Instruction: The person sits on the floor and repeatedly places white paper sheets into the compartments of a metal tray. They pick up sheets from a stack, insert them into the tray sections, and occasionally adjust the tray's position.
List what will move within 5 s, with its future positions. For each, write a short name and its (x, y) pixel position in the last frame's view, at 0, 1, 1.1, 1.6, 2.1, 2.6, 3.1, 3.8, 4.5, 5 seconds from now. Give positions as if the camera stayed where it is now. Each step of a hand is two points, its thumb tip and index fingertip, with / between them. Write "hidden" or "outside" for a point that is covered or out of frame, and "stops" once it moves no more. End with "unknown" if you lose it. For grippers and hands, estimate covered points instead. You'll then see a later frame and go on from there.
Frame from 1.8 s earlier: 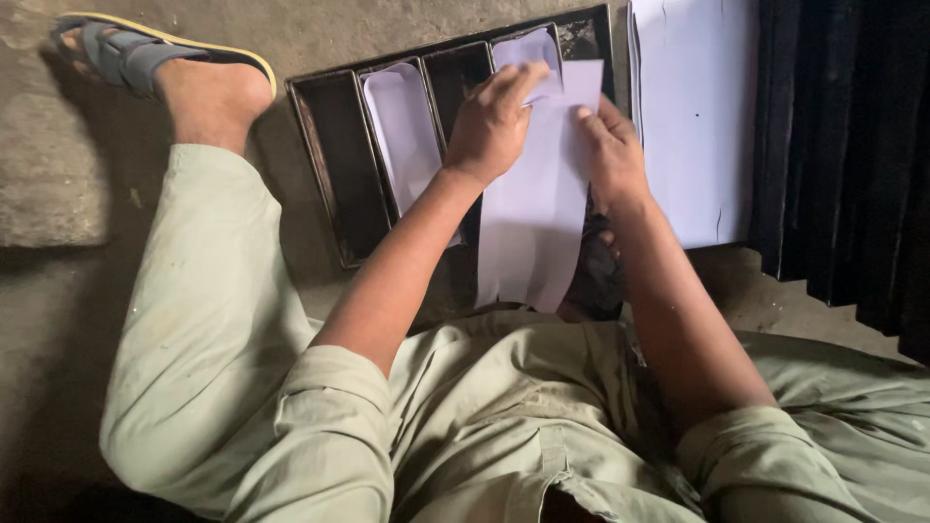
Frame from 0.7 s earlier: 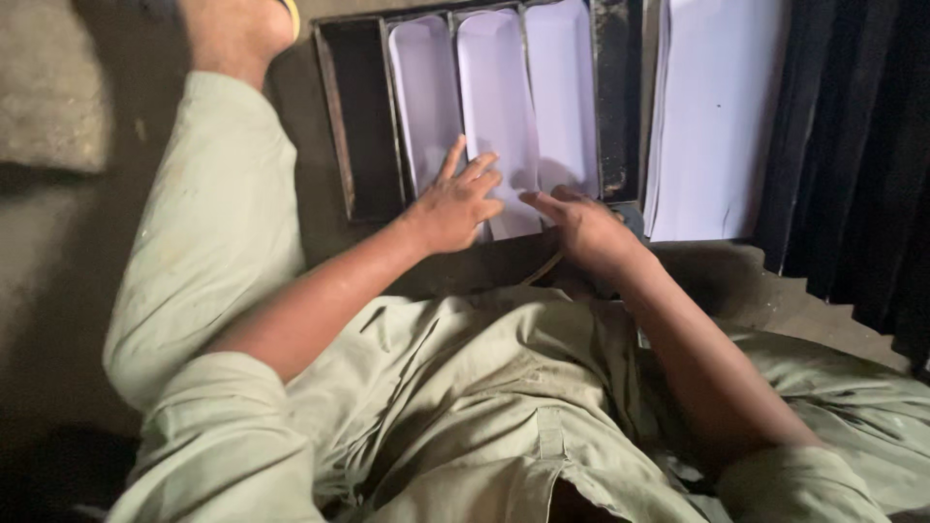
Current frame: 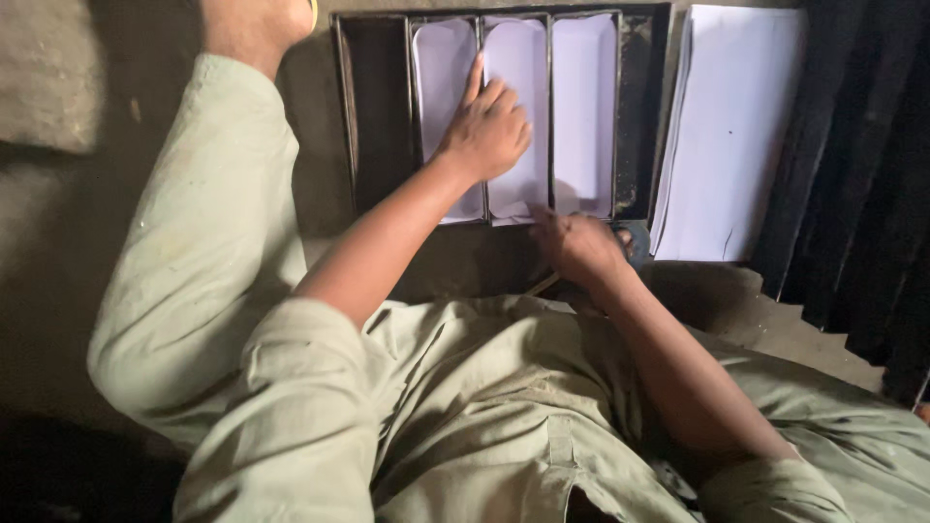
black metal compartment tray: (487, 119) (487, 119) (487, 119) (487, 119) (490, 130) (484, 139) (480, 130) stops
white paper sheet: hidden hidden hidden (763, 185) (763, 185) (725, 169) (521, 170) (466, 173) (364, 156) (348, 186)
left hand: (528, 127)/(512, 124) (530, 104)/(524, 72) (534, 103)/(527, 75) (355, 160)/(332, 133) (353, 186)/(351, 177) (365, 210)/(333, 175) (498, 123)/(488, 121) (448, 87)/(458, 70) (327, 44)/(329, 23) (356, 257)/(372, 243)
right hand: (536, 239)/(532, 202) (518, 259)/(508, 221) (517, 264)/(513, 215) outside/(531, 513) (697, 210)/(714, 183) (704, 213)/(718, 207) (482, 259)/(495, 229) (504, 99)/(491, 91) (438, 246)/(437, 182) (445, 249)/(405, 234)

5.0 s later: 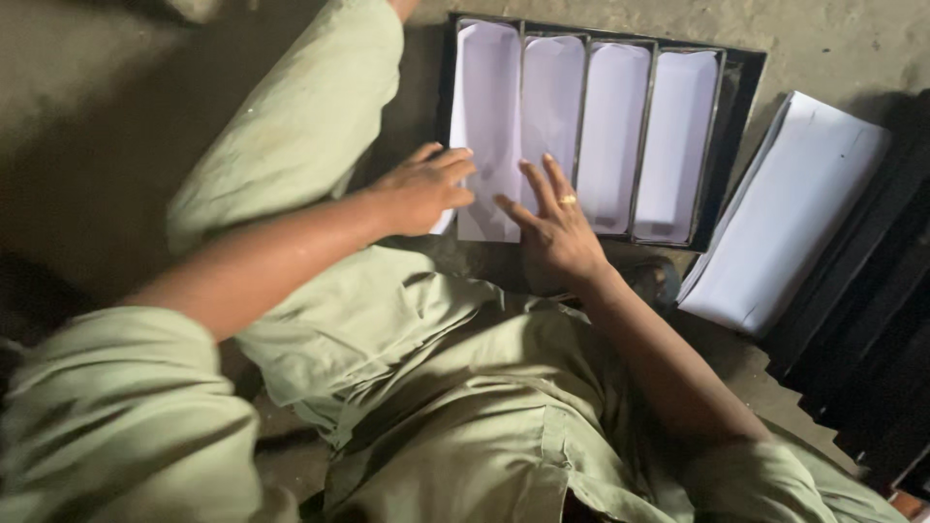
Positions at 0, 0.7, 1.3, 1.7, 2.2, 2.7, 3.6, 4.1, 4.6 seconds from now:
black metal compartment tray: outside outside outside outside outside (809, 247) (609, 145) (586, 141) (632, 117)
white paper sheet: (487, 131) (490, 111) (496, 121) (507, 116) (507, 116) (507, 116) hidden hidden hidden
left hand: (445, 205)/(464, 197) (495, 146)/(491, 132) (489, 82)/(486, 79) (490, 75)/(470, 37) (527, 116)/(515, 63) (548, 127)/(548, 108) (433, 114)/(438, 96) (430, 123)/(433, 111) (534, 141)/(555, 89)
right hand: (533, 224)/(505, 197) (489, 225)/(486, 194) (505, 246)/(516, 206) outside outside (687, 329)/(679, 334) (543, 428)/(514, 379) (773, 280)/(796, 252) (725, 280)/(732, 281)

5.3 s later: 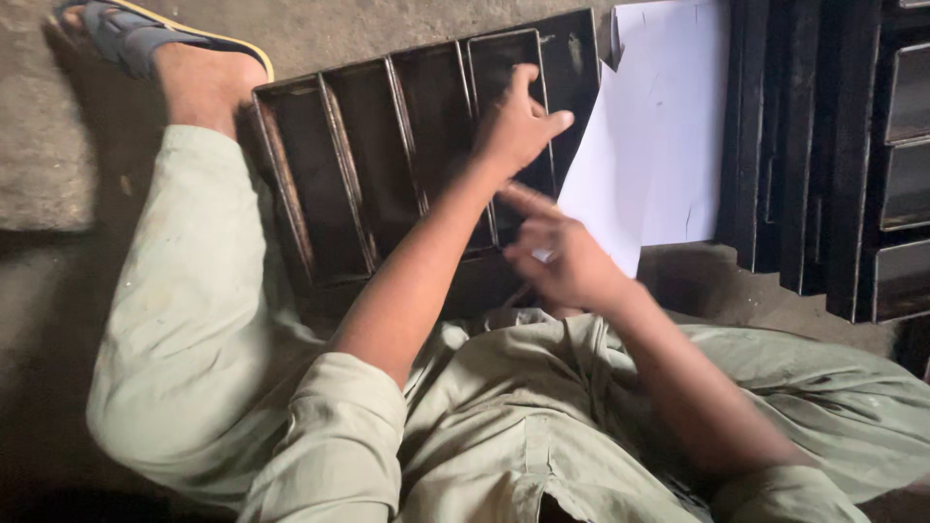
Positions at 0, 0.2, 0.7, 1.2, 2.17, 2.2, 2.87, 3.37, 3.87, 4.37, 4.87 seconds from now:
white paper sheet: (610, 182) (614, 177) (586, 127) (563, 169) (533, 206) (532, 206) (533, 164) (535, 170) (522, 155) (523, 151) (512, 145)
left hand: (572, 115)/(541, 72) (560, 129)/(544, 117) (589, 116)/(579, 91) (539, 115)/(536, 60) (543, 109)/(549, 102) (542, 105)/(549, 93) unknown
right hand: (530, 246)/(525, 241) (576, 191)/(617, 160) (550, 223)/(554, 203) (600, 128)/(609, 153) (587, 135)/(578, 123) (589, 132)/(580, 119) (574, 234)/(596, 166) (608, 275)/(571, 232) (541, 277)/(555, 237) (516, 280)/(509, 237) (631, 177)/(659, 157)

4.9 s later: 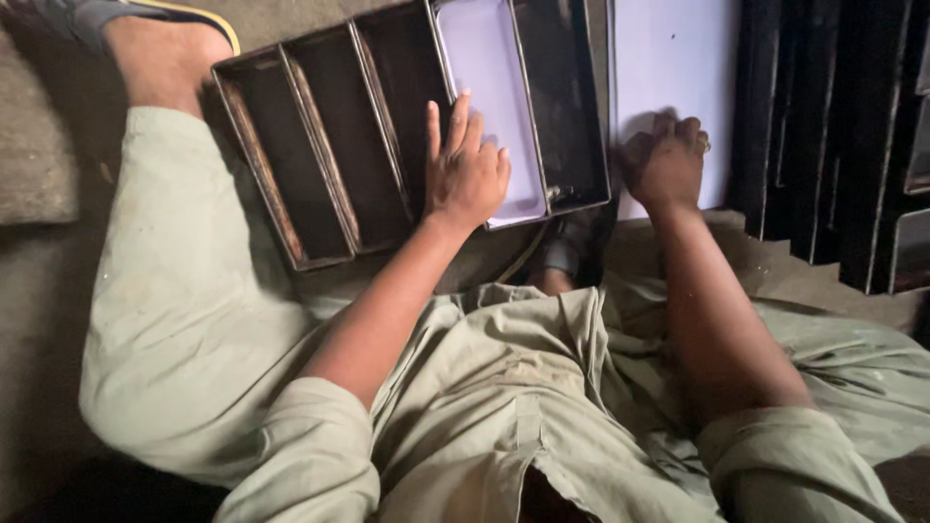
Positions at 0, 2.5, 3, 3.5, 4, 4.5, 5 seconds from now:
white paper sheet: (674, 102) hidden (422, 154) (419, 141) (425, 127) (428, 127) (421, 132)
right hand: (626, 138)/(657, 114) (502, 237)/(484, 190) (492, 230)/(451, 212) (449, 258)/(456, 225) (445, 260)/(430, 223) (501, 373)/(472, 299) (620, 152)/(660, 124)

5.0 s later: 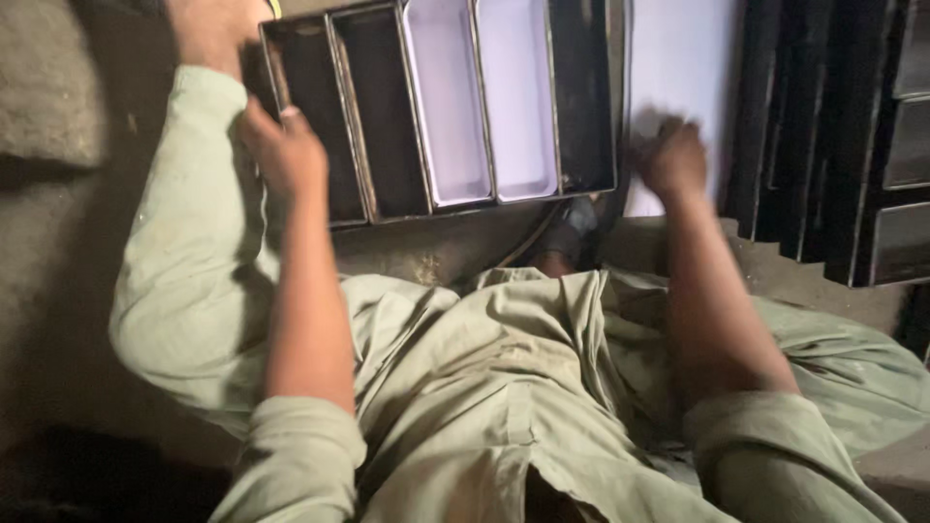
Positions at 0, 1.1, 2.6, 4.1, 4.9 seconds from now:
white paper sheet: (680, 102) (464, 143) (418, 146) (408, 130) (395, 127)
left hand: (288, 108)/(247, 96) (422, 91)/(424, 91) (365, 41)/(350, 8) (394, 89)/(388, 73) (427, 233)/(421, 210)
right hand: (629, 145)/(667, 122) (445, 188)/(449, 158) (465, 196)/(441, 126) (425, 259)/(411, 209) (675, 111)/(685, 104)

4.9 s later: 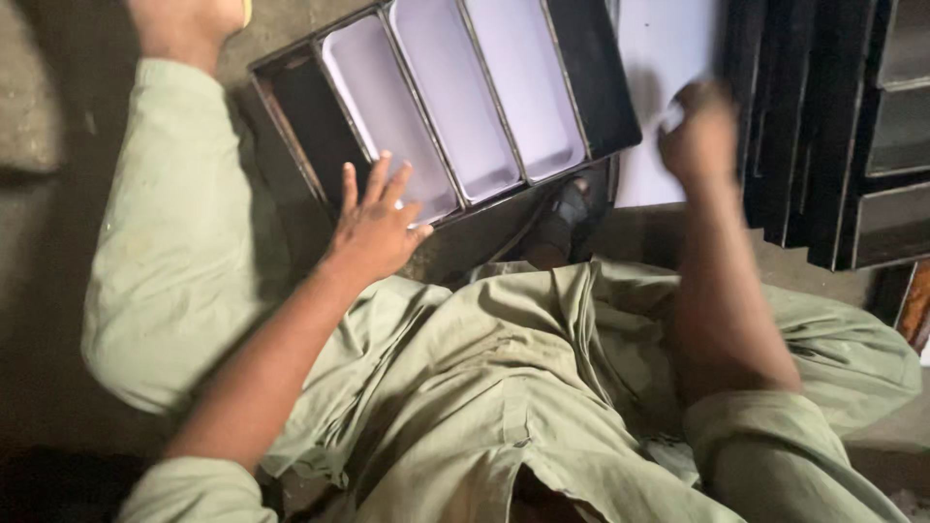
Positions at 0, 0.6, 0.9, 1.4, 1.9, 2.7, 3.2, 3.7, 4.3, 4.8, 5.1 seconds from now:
white paper sheet: (666, 94) (669, 84) (475, 129) (401, 134) (407, 174) (321, 166) (324, 165) (324, 147) (329, 145) stops
left hand: (426, 230)/(418, 206) (431, 165)/(407, 102) (431, 76)/(434, 50) (360, 52)/(364, 44) (378, 73)/(377, 64) (303, 198)/(313, 169) (347, 236)/(341, 236) (366, 242)/(345, 238) (325, 107)/(315, 77) (311, 117)/(312, 103) (291, 134)/(277, 138)
right hand: (670, 100)/(679, 93) (667, 102)/(672, 112) (475, 204)/(469, 176) (436, 63)/(433, 65) (420, 93)/(410, 66) (428, 242)/(383, 205) (415, 223)/(371, 224) (381, 259)/(379, 228) (373, 275)/(341, 232) (760, 98)/(717, 93) (863, 88)/(766, 95)

